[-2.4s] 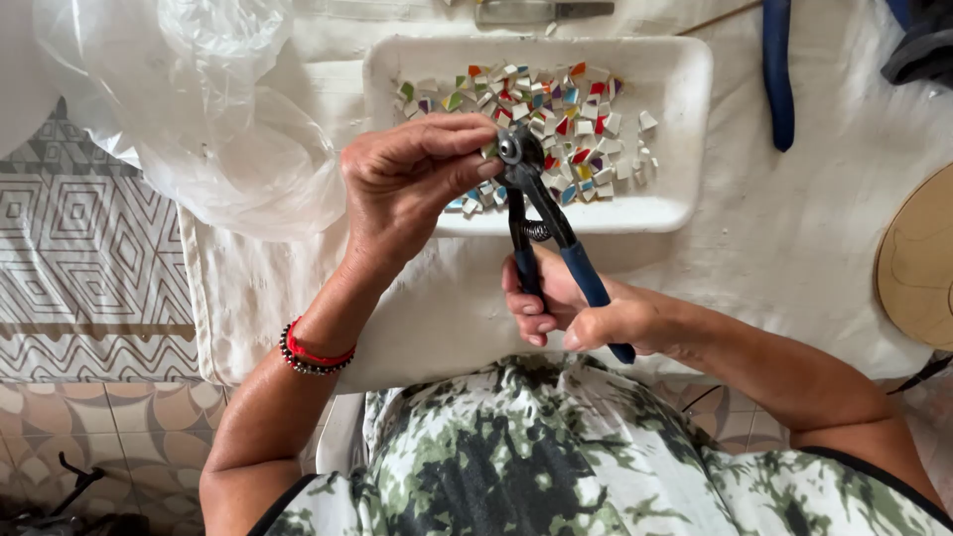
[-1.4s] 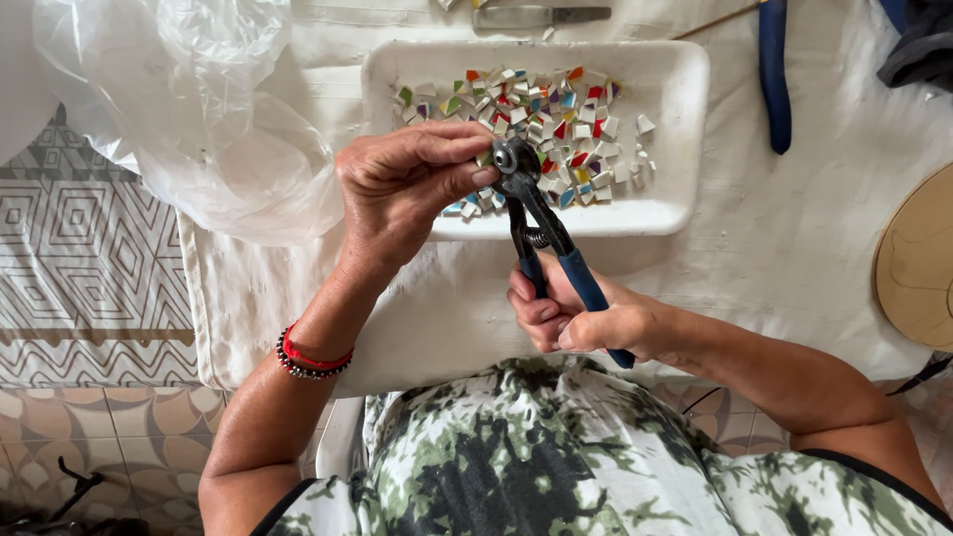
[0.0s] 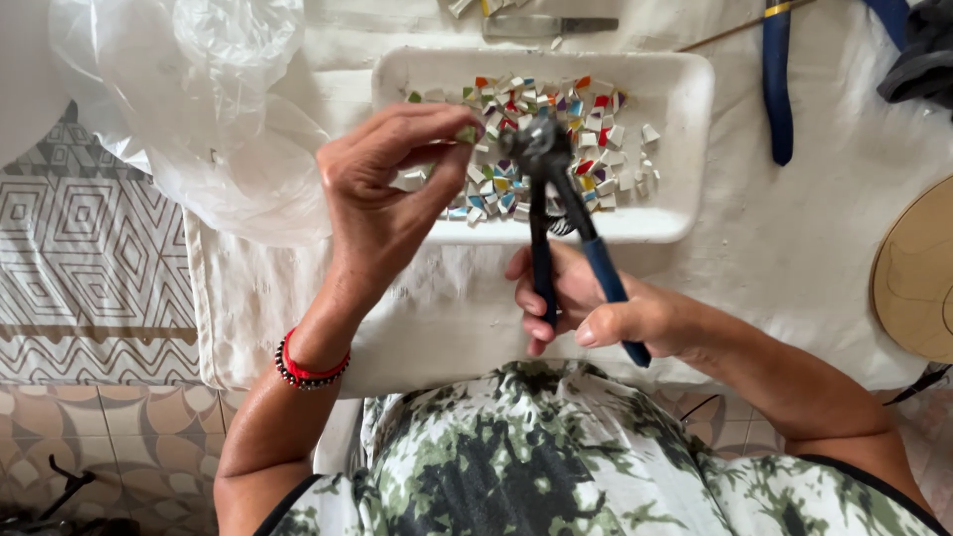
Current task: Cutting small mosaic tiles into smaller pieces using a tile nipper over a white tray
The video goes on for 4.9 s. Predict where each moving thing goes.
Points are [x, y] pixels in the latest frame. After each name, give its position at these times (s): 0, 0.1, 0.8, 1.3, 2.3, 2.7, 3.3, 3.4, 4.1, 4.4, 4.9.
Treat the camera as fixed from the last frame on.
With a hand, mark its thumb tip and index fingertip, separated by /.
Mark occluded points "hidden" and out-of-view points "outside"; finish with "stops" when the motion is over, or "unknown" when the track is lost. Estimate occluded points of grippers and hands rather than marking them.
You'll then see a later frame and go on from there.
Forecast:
black wheeled tile nipper with blue handles: [563, 220] [573, 205] [562, 202] [553, 213] [541, 224] [539, 220] [541, 224] stops
small green and white tile piece: [468, 134] [460, 133] [443, 118] [450, 124] [485, 153] [484, 153] [485, 156] stops
left hand: [472, 146]/[472, 119] [463, 149]/[455, 116] [444, 140]/[434, 105] [453, 134]/[445, 109] [485, 153]/[484, 155] [485, 151]/[484, 153] [492, 161]/[487, 135] [501, 165]/[488, 114] [492, 164]/[486, 148] stops
right hand: [583, 337]/[514, 281] [597, 329]/[530, 276] [580, 315]/[539, 279] [573, 327]/[524, 283] [572, 338]/[504, 283] [568, 332]/[530, 298] [571, 333]/[535, 302] [575, 338]/[538, 302] [581, 342]/[514, 306] [578, 339]/[525, 308] [575, 339]/[541, 308]

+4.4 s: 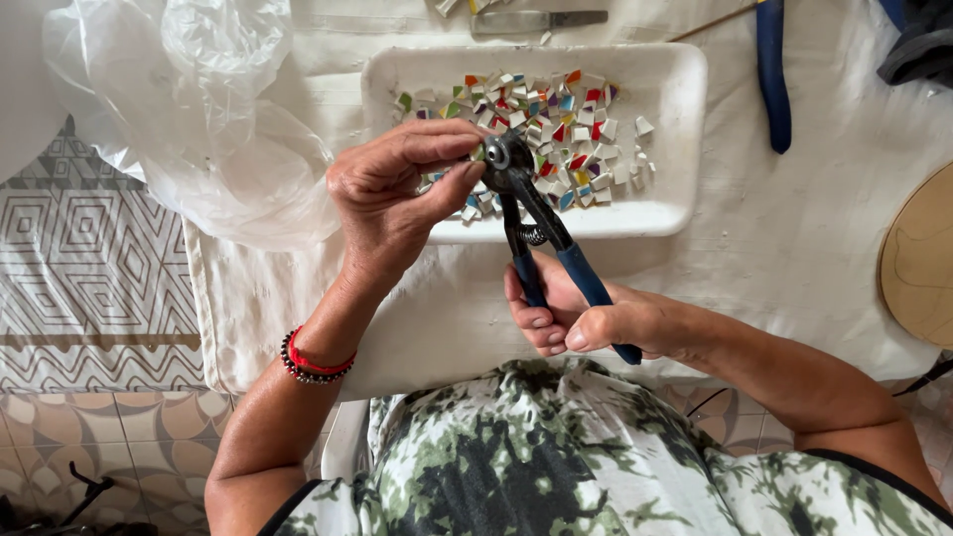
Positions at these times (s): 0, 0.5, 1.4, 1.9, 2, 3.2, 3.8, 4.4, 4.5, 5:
right hand: [573, 337]/[520, 306] [569, 337]/[536, 306] [568, 335]/[523, 308] [563, 344]/[537, 313] [566, 346]/[540, 315] [565, 347]/[529, 313] [562, 346]/[535, 316] [563, 349]/[519, 314] [560, 332]/[514, 309] [563, 346]/[533, 318]

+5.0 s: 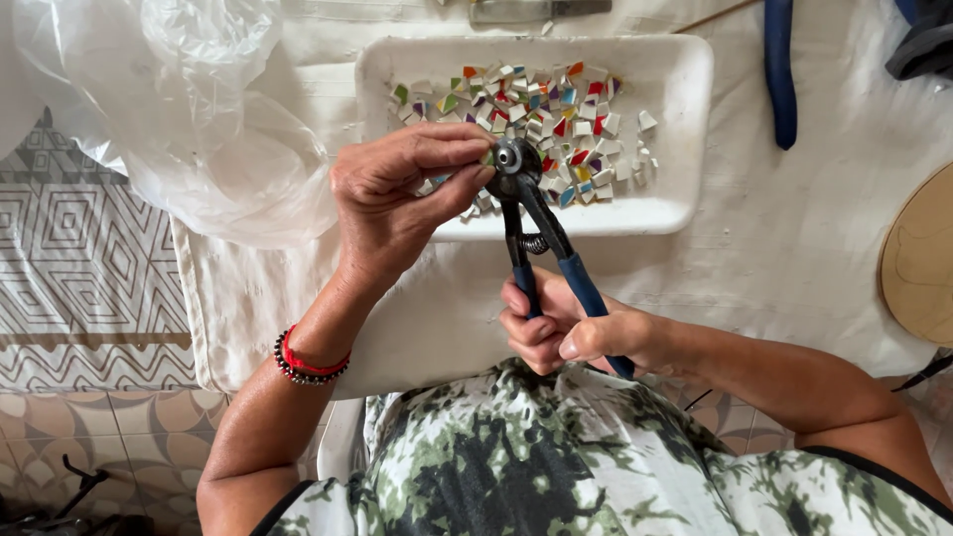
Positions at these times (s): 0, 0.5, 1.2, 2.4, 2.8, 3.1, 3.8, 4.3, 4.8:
right hand: [565, 349]/[534, 318] [559, 343]/[540, 314] [567, 350]/[511, 311] [563, 349]/[527, 318] [566, 354]/[538, 319] [565, 354]/[539, 320] [562, 352]/[530, 320] [572, 354]/[540, 322] [568, 355]/[522, 321]

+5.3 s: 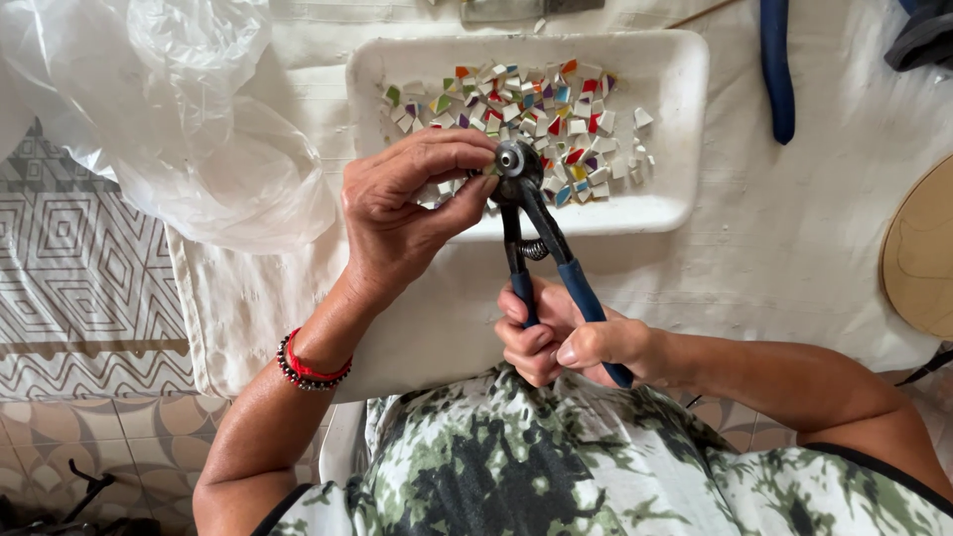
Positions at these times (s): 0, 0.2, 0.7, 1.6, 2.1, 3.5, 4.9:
black wheeled tile nipper with blue handles: [533, 238] [534, 236] [531, 233] [540, 223] [547, 215] [773, 104] [716, 131]
small green and white tile piece: [490, 170] [490, 167] [491, 166] [485, 158] [476, 148] hidden hidden
white foam tray of mosaic tiles: [527, 134] [527, 134] [527, 134] [527, 134] [527, 134] [527, 134] [509, 104]
left hand: [499, 172]/[491, 163] [498, 168]/[490, 160] [498, 168]/[490, 160] [486, 165]/[484, 153] [477, 160]/[464, 130] [661, 161]/[661, 141] [723, 187]/[736, 187]
right hand: [561, 356]/[533, 326] [569, 353]/[539, 324] [569, 357]/[511, 320] [556, 345]/[512, 309] [567, 334]/[526, 302] [715, 185]/[842, 106] [792, 144]/[799, 121]

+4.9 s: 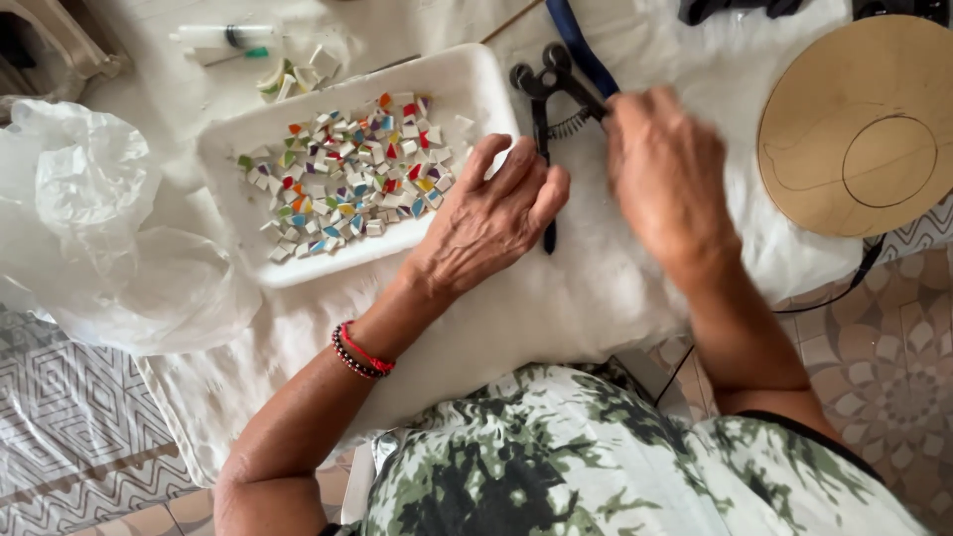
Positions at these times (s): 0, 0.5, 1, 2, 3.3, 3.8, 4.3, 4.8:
tile pliers with blue and yellow handles: [573, 37] [573, 37] [573, 37] [474, 126] [471, 142] [468, 143] [465, 149] [456, 147]
small green and white tile piece: hidden hidden hidden [313, 177] [336, 177] stops
left hand: [533, 177]/[548, 173] [493, 152]/[494, 140] [363, 170]/[358, 154] [306, 181]/[299, 179] [332, 181]/[324, 183] stops
right hand: [612, 116]/[611, 95] [547, 22]/outside unknown

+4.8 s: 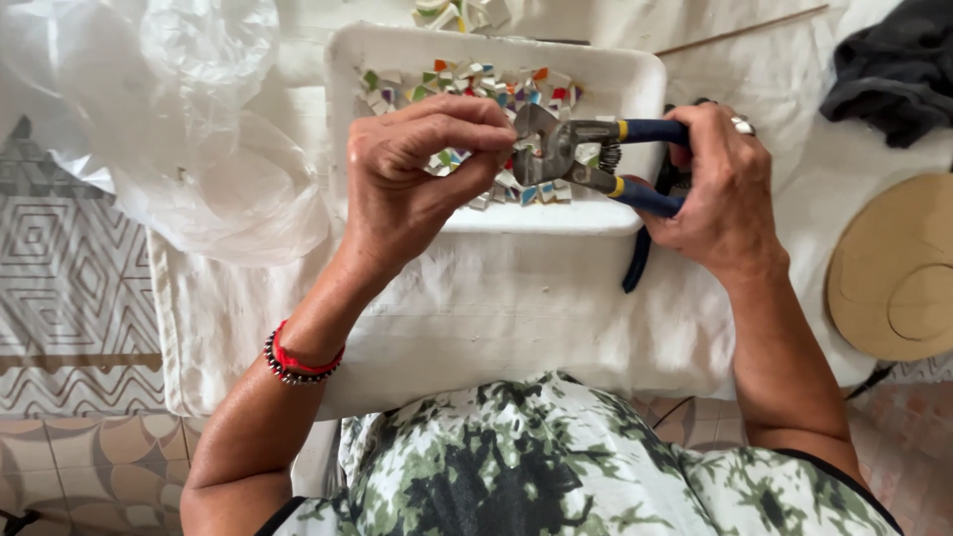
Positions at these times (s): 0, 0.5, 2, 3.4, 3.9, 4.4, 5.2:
black wheeled tile nipper with blue handles: [669, 176] [669, 176] [669, 176] [669, 176] [669, 176] [820, 199] [556, 220]
tile pliers with blue and yellow handles: [606, 153] [604, 160] [739, 64] hidden [754, 69] stops
small blue and white tile piece: hidden hidden hidden hidden [564, 118] [471, 68] [505, 137]
left hand: [507, 142]/[511, 149] [506, 147]/[511, 158] [438, 101]/[444, 97] [433, 144]/[415, 158] [551, 138]/[552, 117] [468, 97]/[464, 61] [504, 142]/[507, 129]
right hand: [614, 175]/[672, 121] [617, 182]/[661, 141] [677, 100]/[797, 13] unknown

